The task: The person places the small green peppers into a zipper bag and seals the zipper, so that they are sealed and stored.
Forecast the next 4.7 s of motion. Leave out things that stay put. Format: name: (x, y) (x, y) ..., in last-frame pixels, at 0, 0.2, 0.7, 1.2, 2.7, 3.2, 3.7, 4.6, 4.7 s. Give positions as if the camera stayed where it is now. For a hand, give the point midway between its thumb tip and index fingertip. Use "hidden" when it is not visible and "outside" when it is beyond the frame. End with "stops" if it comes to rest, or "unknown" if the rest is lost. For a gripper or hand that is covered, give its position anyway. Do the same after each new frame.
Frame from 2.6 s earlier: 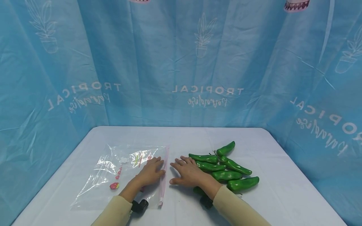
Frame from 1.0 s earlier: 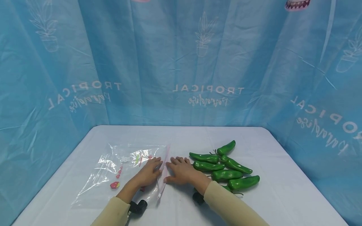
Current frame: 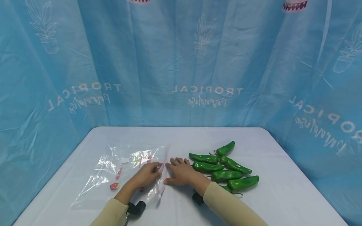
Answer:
left hand: (158, 168) (157, 168) (154, 166) (151, 165) (146, 161) (144, 160) (141, 159) (136, 157) (136, 157)

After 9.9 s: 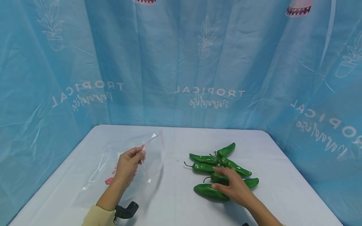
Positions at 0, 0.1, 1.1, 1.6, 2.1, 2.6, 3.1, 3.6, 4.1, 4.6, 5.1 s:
plump green pepper: (212, 192) (212, 192) (212, 192) (212, 192) (212, 193) (214, 194) (213, 194) (212, 191) (209, 178) (201, 160) (193, 152)
left hand: (142, 150) (142, 150) (141, 150) (141, 150) (141, 150) (142, 149) (142, 147) (142, 146) (144, 145) (145, 144) (147, 144)
right hand: (208, 176) (209, 177) (215, 188) (216, 190) (217, 192) (218, 194) (217, 195) (217, 193) (213, 180) (206, 164) (199, 156)

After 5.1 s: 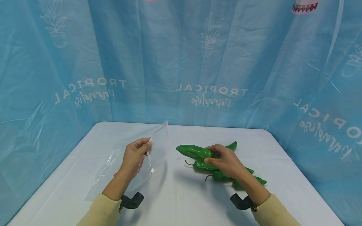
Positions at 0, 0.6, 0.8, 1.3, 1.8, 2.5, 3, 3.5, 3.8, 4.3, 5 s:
clear zipper bag: (133, 163) (135, 163) (136, 163) (137, 162) (137, 161) (139, 162) (139, 161) (139, 162) (139, 159) (140, 157) (139, 156)
plump green pepper: (195, 152) (186, 147) (183, 145) (178, 144) (174, 143) (170, 145) (167, 146) (158, 154) (154, 153) (145, 157) (144, 157)
left hand: (148, 142) (150, 142) (151, 141) (153, 140) (152, 139) (153, 138) (154, 137) (152, 137) (151, 136) (149, 134) (148, 133)
right hand: (201, 154) (191, 148) (188, 147) (183, 144) (179, 143) (174, 143) (170, 143) (172, 142) (178, 143) (193, 149) (216, 160)

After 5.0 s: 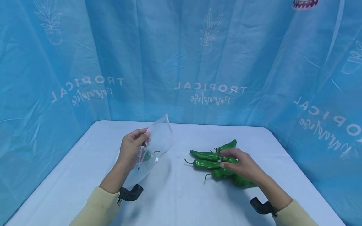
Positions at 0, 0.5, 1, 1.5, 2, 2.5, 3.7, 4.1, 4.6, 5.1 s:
tapered green pepper: (244, 181) (244, 181) (244, 181) (244, 181) (249, 179) (248, 181) (247, 179) (241, 173) (231, 162) (221, 154)
right hand: (215, 158) (232, 163) (243, 167) (250, 173) (251, 176) (249, 180) (246, 178) (240, 171) (232, 162) (222, 154)

